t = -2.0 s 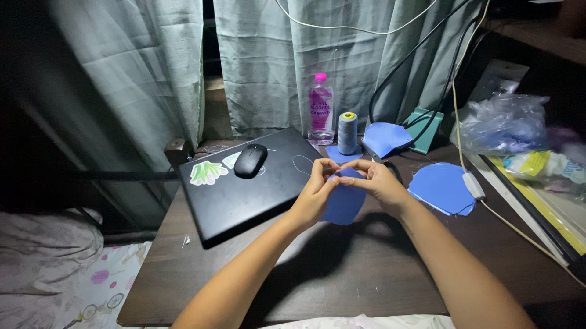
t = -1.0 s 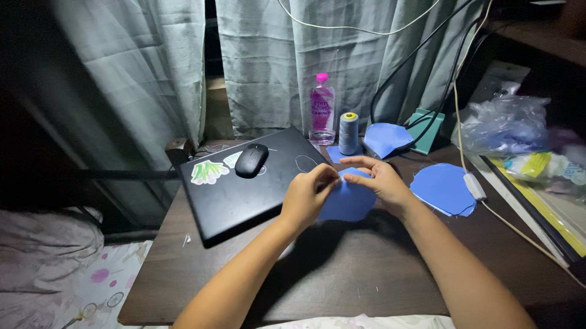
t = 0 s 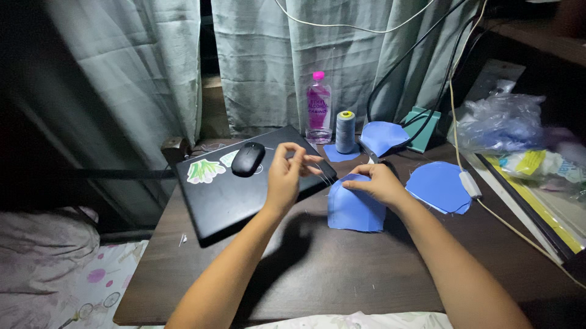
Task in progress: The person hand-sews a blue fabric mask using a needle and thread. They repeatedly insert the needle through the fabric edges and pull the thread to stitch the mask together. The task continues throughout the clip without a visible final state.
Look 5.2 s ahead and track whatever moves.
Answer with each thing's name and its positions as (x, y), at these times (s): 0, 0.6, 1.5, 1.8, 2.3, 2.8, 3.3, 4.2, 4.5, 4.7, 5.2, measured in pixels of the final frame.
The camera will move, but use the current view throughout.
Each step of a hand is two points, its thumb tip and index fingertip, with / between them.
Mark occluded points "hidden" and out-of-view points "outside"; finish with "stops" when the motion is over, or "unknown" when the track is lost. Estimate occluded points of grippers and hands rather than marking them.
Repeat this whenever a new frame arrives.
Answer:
blue fabric mask piece: (356, 205) (360, 203) (367, 199) (368, 200) (377, 200) (369, 200) (358, 199) stops
sewing needle with thread: (291, 154) (213, 119) (130, 131) (118, 142) (92, 143) (184, 124) (333, 181) (334, 180) stops
left hand: (301, 151)/(303, 150) (219, 122)/(225, 122) (130, 135)/(140, 132) (109, 142)/(119, 140) (96, 146)/(105, 144) (185, 123)/(193, 122) (329, 183)/(330, 180) (327, 187)/(328, 184) (328, 188)/(328, 185) (329, 187)/(329, 185) (335, 182)/(334, 178)
right hand: (344, 187)/(347, 184) (350, 182)/(352, 179) (359, 180)/(362, 176) (360, 179)/(361, 176) (369, 180)/(373, 172) (362, 180)/(364, 176) (352, 178)/(353, 175) (346, 183)/(345, 181) stops

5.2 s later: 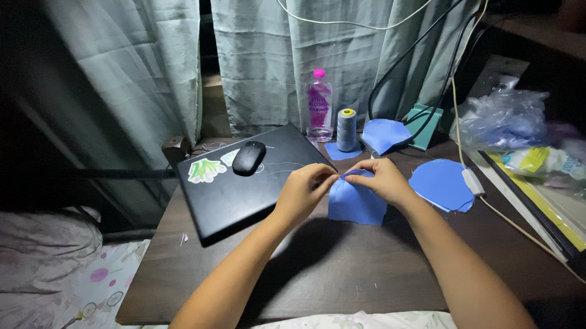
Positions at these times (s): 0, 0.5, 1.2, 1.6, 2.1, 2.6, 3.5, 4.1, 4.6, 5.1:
blue fabric mask piece: (357, 200) (353, 200) (352, 200) (358, 199) (363, 202) (368, 206) (375, 205) (357, 201) (352, 200) (347, 198)
sewing needle with thread: (339, 176) (336, 174) (296, 146) (197, 134) (160, 138) (138, 137) (149, 132) (321, 161) (334, 177) (336, 175)
left hand: (337, 180)/(335, 176) (331, 173)/(326, 168) (294, 147)/(298, 147) (201, 135)/(210, 134) (164, 138)/(170, 137) (146, 138)/(152, 138) (157, 126)/(162, 130) (308, 166)/(316, 160) (327, 179)/(334, 180) (334, 177)/(329, 183)
right hand: (348, 180)/(346, 179) (346, 184)/(342, 181) (347, 182)/(344, 178) (351, 179)/(349, 176) (355, 182)/(354, 178) (357, 186)/(357, 181) (362, 188)/(364, 181) (350, 183)/(349, 180) (347, 182)/(346, 177) (347, 180)/(346, 170)

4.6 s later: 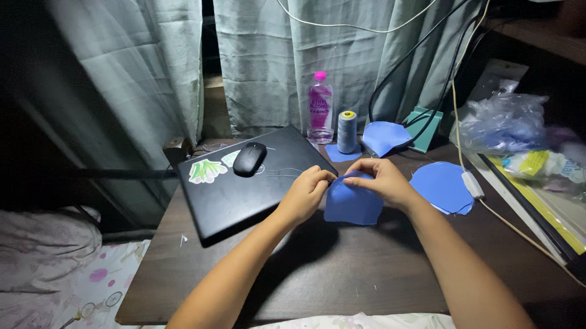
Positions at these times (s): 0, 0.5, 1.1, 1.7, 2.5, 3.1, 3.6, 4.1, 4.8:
sewing needle with thread: (334, 178) (336, 176) (337, 175) (337, 175) (338, 176) (340, 183) (339, 178) (339, 177) (288, 149)
left hand: (327, 181)/(334, 181) (334, 179)/(330, 184) (335, 179)/(328, 185) (335, 178)/(325, 184) (335, 179)/(325, 188) (336, 180)/(331, 188) (337, 187)/(334, 173) (335, 185)/(333, 178) (292, 146)/(297, 147)

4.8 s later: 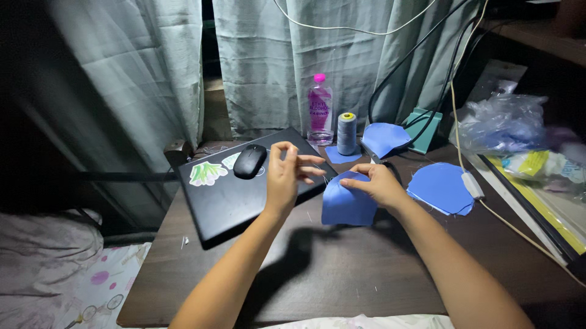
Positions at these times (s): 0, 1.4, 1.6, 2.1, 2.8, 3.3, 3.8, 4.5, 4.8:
blue fabric mask piece: (349, 201) (360, 204) (364, 204) (370, 204) (371, 199) (364, 186) (366, 180) (347, 172) (344, 176)
sewing needle with thread: (287, 150) (213, 124) (197, 122) (167, 124) (126, 126) (119, 130) (101, 132) (305, 154) (313, 163)
left hand: (291, 147)/(297, 148) (207, 126)/(220, 127) (192, 124)/(205, 125) (163, 126)/(172, 120) (131, 133)/(142, 133) (119, 138)/(128, 131) (97, 141)/(113, 142) (321, 168)/(303, 159) (331, 177)/(310, 170)
right hand: (342, 184)/(344, 182) (350, 186)/(354, 183) (353, 187)/(356, 184) (361, 187)/(364, 182) (372, 184)/(369, 181) (370, 183)/(366, 170) (383, 175)/(372, 167) (362, 177)/(366, 177) (356, 179)/(362, 179)

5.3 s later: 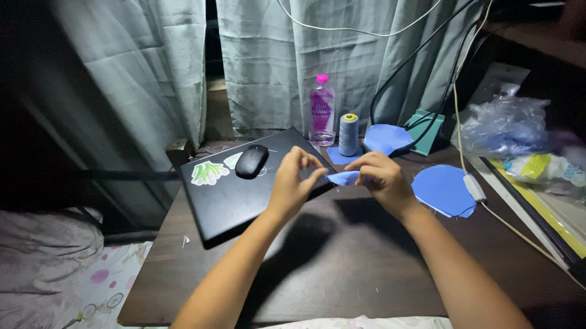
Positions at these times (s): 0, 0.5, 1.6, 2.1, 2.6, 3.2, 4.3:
blue fabric mask piece: (344, 178) (342, 183) (348, 179) (349, 179) (354, 188) (357, 197) (360, 202)
sewing needle with thread: (308, 160) (314, 162) (294, 160) (296, 161) (289, 153) (314, 170) (324, 183)
left hand: (324, 169)/(305, 165) (325, 169)/(312, 166) (311, 161)/(293, 162) (310, 167)/(294, 166) (298, 151)/(288, 164) (327, 172)/(310, 174) (326, 186)/(314, 180)
right hand: (355, 181)/(363, 181) (356, 185)/(357, 184) (359, 180)/(364, 180) (364, 175)/(364, 179) (357, 173)/(355, 164) (350, 181)/(350, 176) (349, 188)/(347, 181)

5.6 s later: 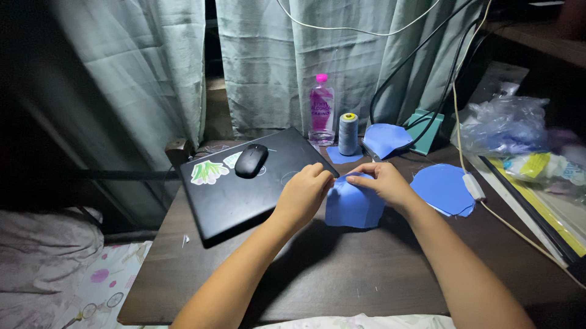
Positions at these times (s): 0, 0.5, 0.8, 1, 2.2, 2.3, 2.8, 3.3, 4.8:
blue fabric mask piece: (353, 203) (353, 203) (353, 203) (354, 204) (351, 203) (349, 204) (345, 196) (348, 196) (370, 207)
sewing needle with thread: (334, 180) (334, 180) (334, 180) (335, 180) (342, 182) (341, 182) (332, 181) (284, 150) (190, 131)
left hand: (331, 185)/(328, 182) (331, 185)/(328, 182) (330, 185)/(328, 183) (330, 187)/(329, 184) (343, 183)/(345, 181) (340, 186)/(337, 180) (330, 181)/(328, 180) (286, 146)/(288, 148) (193, 128)/(197, 131)
right hand: (349, 181)/(347, 180) (349, 181)/(347, 179) (348, 181)/(347, 180) (348, 181)/(346, 179) (347, 182)/(344, 181) (347, 184)/(342, 183) (349, 189)/(340, 181) (351, 185)/(347, 178) (361, 187)/(359, 183)

